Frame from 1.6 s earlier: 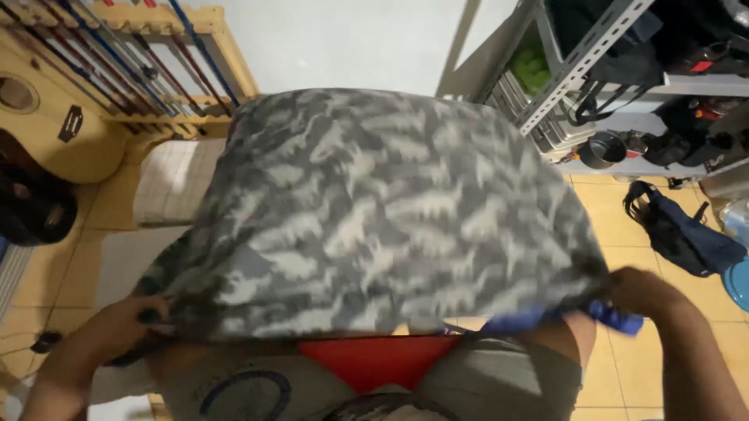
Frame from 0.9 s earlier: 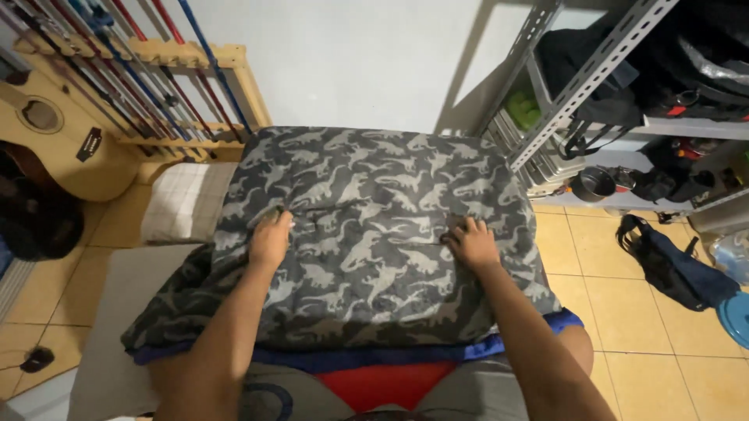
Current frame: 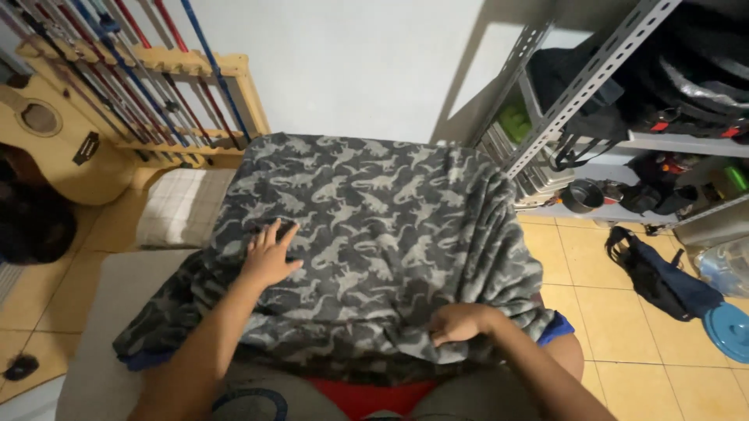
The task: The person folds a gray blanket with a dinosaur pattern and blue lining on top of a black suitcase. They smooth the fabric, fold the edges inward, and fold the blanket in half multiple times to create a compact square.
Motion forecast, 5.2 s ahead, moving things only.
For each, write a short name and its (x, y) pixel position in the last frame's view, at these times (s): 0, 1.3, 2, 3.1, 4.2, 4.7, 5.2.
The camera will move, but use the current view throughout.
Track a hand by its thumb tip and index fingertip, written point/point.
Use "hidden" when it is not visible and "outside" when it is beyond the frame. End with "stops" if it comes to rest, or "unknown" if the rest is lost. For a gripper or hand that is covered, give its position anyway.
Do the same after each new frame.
gray dinosaur-pattern blanket with blue lining: (365, 257) (370, 248) (369, 256) (364, 287) (357, 225) (363, 220) (360, 197)
left hand: (300, 261)/(297, 225) (287, 344)/(257, 347) (237, 257)/(228, 247) (249, 321)/(256, 268) (323, 270)/(322, 228) (260, 259)/(261, 260) (277, 247)/(281, 212)
right hand: (434, 343)/(436, 342) (482, 346)/(498, 357) (516, 271)/(525, 257) (482, 298)/(487, 273) (432, 244)/(432, 212) (519, 287)/(494, 272) (466, 260)/(469, 223)

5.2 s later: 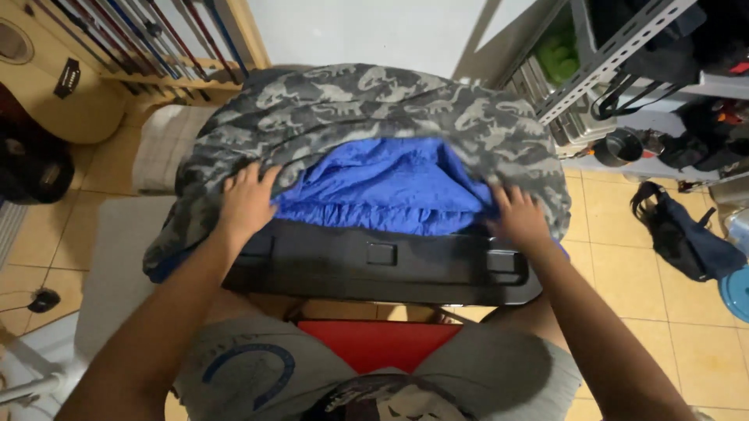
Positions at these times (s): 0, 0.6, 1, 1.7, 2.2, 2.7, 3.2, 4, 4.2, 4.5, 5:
gray dinosaur-pattern blanket with blue lining: (369, 152) (379, 160) (378, 160) (374, 145) (364, 145) (345, 126) (372, 137) (365, 145) stops
left hand: (275, 207)/(277, 168) (159, 195)/(173, 178) (142, 87)/(135, 86) (162, 202)/(166, 200) (225, 183)/(185, 137) (105, 83)/(110, 68) (241, 191)/(239, 178) (266, 207)/(262, 197) (270, 206)/(259, 193) (270, 204)/(260, 193) (264, 211)/(248, 203)
right hand: (486, 227)/(493, 185) (617, 220)/(603, 211) (613, 180)/(602, 171) (571, 208)/(568, 202) (540, 202)/(547, 166) (598, 143)/(596, 128) (520, 216)/(533, 204) (489, 207)/(496, 187) (493, 202)/(496, 199) (479, 209)/(488, 191) (439, 190)/(442, 177)

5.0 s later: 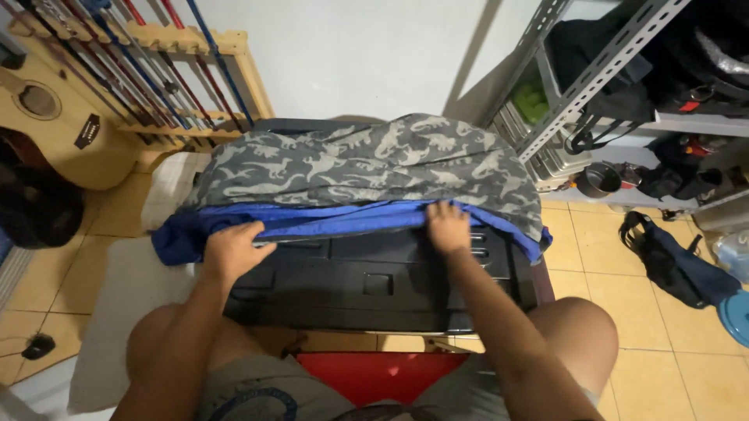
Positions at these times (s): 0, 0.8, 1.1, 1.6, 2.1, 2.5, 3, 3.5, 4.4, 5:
gray dinosaur-pattern blanket with blue lining: (360, 181) (373, 175) (371, 176) (388, 182) (374, 176) (367, 203) (373, 198) (376, 191) (375, 121) (377, 204)
left hand: (272, 243)/(257, 236) (182, 218)/(182, 207) (170, 242)/(176, 219) (181, 245)/(187, 230) (173, 253)/(168, 249) (189, 260)/(183, 251) (258, 218)/(255, 203) (207, 200)/(212, 174) (133, 31)/(107, 33) (153, 225)/(161, 224)
right hand: (433, 222)/(435, 209) (571, 221)/(565, 220) (570, 228)/(566, 215) (630, 223)/(641, 210) (573, 266)/(572, 266) (567, 271)/(557, 265) (509, 208)/(511, 184) (560, 195)/(566, 190) (666, 77)/(663, 67) (580, 254)/(571, 244)

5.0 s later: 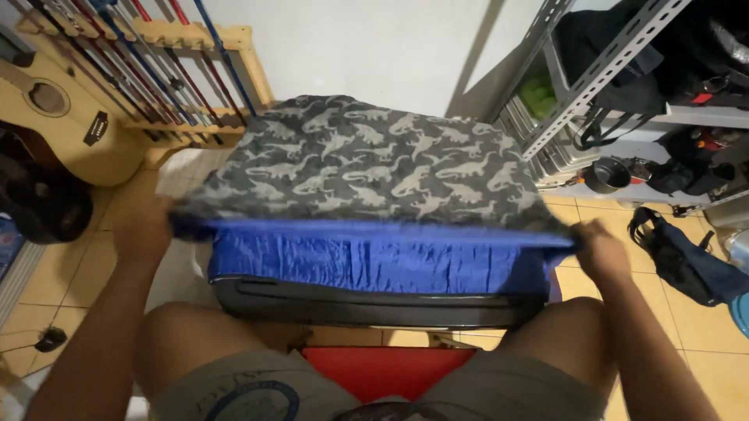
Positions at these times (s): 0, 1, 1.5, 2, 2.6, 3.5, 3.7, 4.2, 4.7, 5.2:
left hand: (160, 217)/(168, 216) (261, 267)/(265, 245) (213, 193)/(214, 198) (214, 271)/(215, 265) (252, 275)/(256, 260) (293, 259)/(297, 258) (299, 286)/(299, 265) (284, 261)/(292, 248) (236, 269)/(242, 244) (184, 241)/(190, 229)
right hand: (583, 247)/(575, 237) (527, 243)/(527, 240) (579, 211)/(580, 209) (555, 277)/(549, 259) (524, 282)/(521, 273) (479, 288)/(473, 274) (486, 295)/(483, 276) (589, 254)/(594, 247) (550, 281)/(540, 259) (606, 248)/(599, 246)

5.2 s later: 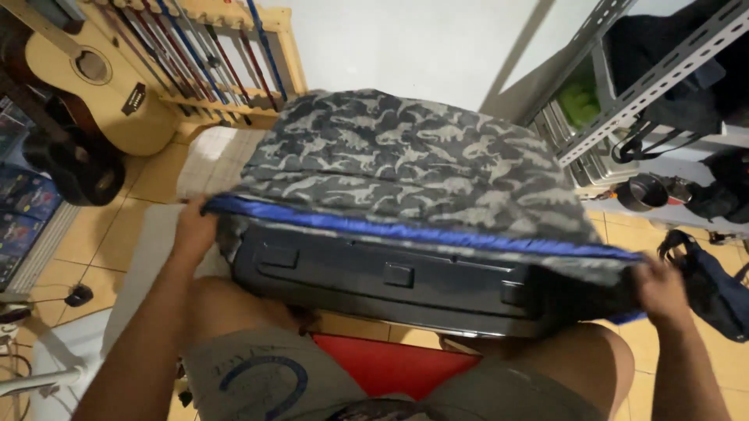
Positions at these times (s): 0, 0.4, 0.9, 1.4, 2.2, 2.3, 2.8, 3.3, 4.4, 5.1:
gray dinosaur-pattern blanket with blue lining: (410, 178) (405, 175) (397, 145) (418, 175) (405, 189) (402, 190) (402, 191) (399, 186) (388, 191) (400, 190)
left hand: (214, 212)/(220, 201) (184, 138)/(183, 136) (184, 192)/(189, 192) (165, 183)/(170, 180) (254, 275)/(251, 237) (279, 274)/(277, 233) (257, 236)/(254, 251) (291, 263)/(295, 241) (250, 259)/(261, 257) (295, 273)/(297, 261)
right hand: (640, 267)/(633, 264) (648, 237)/(634, 228) (640, 265)/(630, 249) (673, 265)/(681, 251) (563, 296)/(568, 291) (536, 290)/(544, 273) (568, 275)/(579, 265) (564, 278)/(574, 269) (577, 301)/(574, 301) (578, 300)/(577, 284)

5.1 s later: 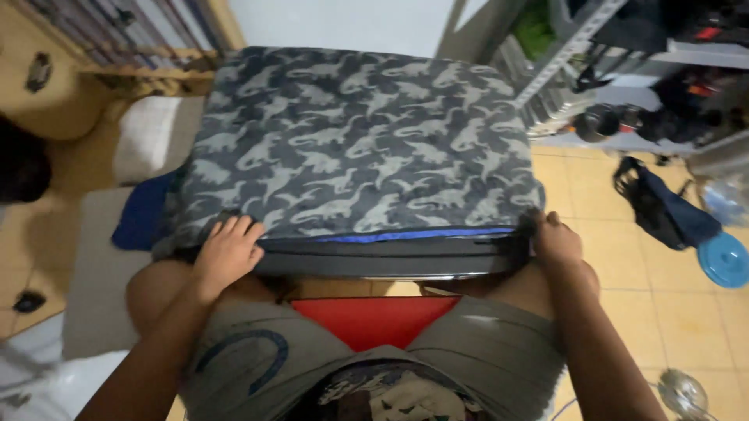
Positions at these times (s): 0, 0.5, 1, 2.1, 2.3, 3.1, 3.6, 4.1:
left hand: (258, 248)/(258, 235) (269, 243)/(267, 215) (238, 232)/(254, 211) (250, 228)/(230, 226) (254, 230)/(230, 234) (181, 234)/(163, 219) (229, 239)/(232, 227) (182, 227)/(191, 219)
right hand: (541, 236)/(540, 221) (519, 230)/(519, 210) (565, 230)/(587, 208) (534, 217)/(545, 192) (519, 223)/(528, 202) (528, 214)/(530, 191) (556, 219)/(558, 201) (551, 225)/(549, 215)

